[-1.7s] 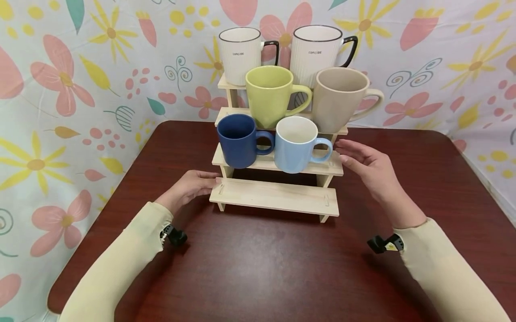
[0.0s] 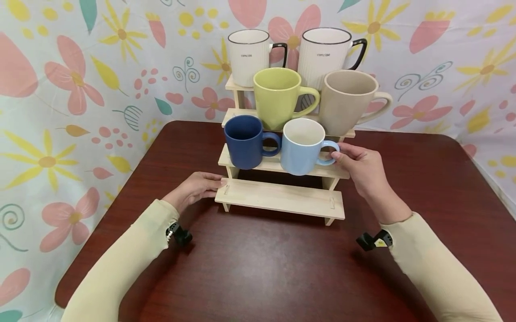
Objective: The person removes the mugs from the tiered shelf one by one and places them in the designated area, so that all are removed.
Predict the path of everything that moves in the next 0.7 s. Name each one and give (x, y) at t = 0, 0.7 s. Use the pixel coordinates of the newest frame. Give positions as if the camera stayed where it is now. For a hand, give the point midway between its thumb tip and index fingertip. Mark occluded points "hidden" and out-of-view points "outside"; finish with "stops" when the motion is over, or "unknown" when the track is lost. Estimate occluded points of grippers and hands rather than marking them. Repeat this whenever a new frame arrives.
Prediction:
light blue mug: (302, 147) (317, 151)
right hand: (340, 149) (357, 154)

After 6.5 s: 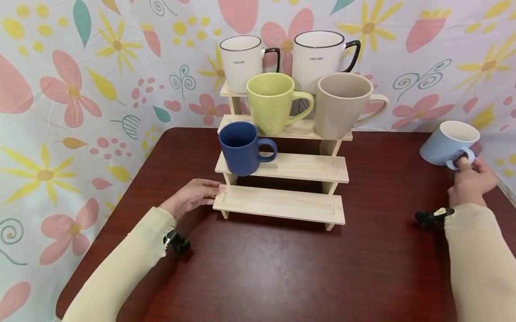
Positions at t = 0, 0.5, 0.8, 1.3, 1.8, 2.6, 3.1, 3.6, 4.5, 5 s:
navy blue mug: (240, 148) (240, 148) (240, 148) (240, 148) (240, 148) (240, 148) (240, 148) (241, 148) (241, 148) (250, 161)

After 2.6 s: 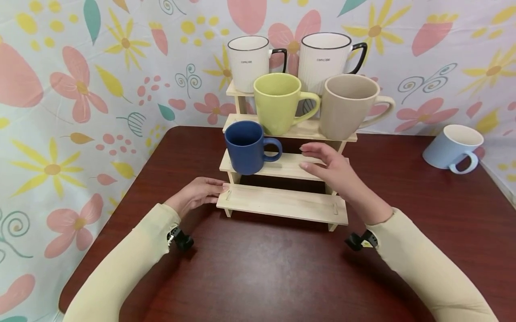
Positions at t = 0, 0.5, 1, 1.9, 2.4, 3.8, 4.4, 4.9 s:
navy blue mug: (245, 148) (245, 148) (245, 147) (245, 147) (254, 160) (404, 160) (421, 148) (419, 143)
right hand: (311, 156) (291, 151) (281, 147) (281, 148) (295, 161) (450, 176) (448, 163) (441, 156)

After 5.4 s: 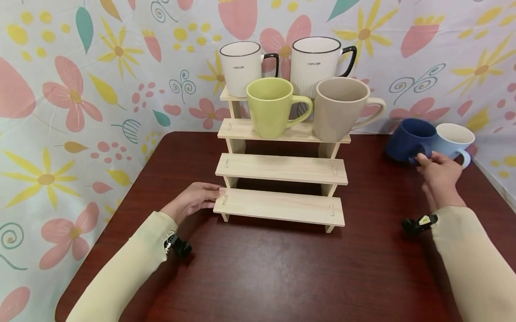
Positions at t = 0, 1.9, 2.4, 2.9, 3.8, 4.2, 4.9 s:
navy blue mug: (411, 141) hidden (400, 149) stops

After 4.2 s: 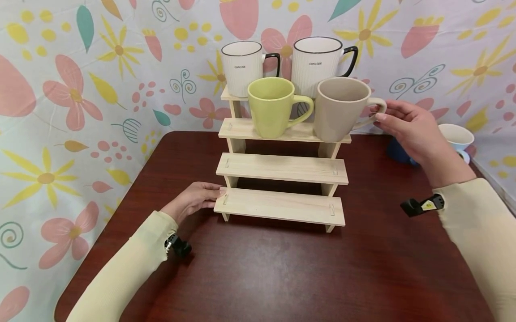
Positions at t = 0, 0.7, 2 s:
beige mug: (340, 109) (341, 109) (365, 115)
right hand: (387, 109) (382, 106) (407, 108)

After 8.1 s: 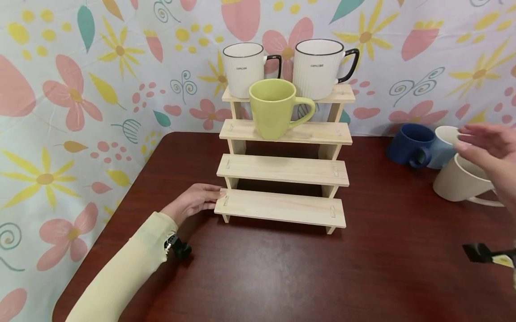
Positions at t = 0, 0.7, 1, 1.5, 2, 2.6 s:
lime green mug: (272, 109) (272, 109) (272, 109) (272, 109) (276, 112) (318, 103)
right hand: (468, 133) (344, 109) (318, 106) (309, 107) (315, 104) (360, 98)

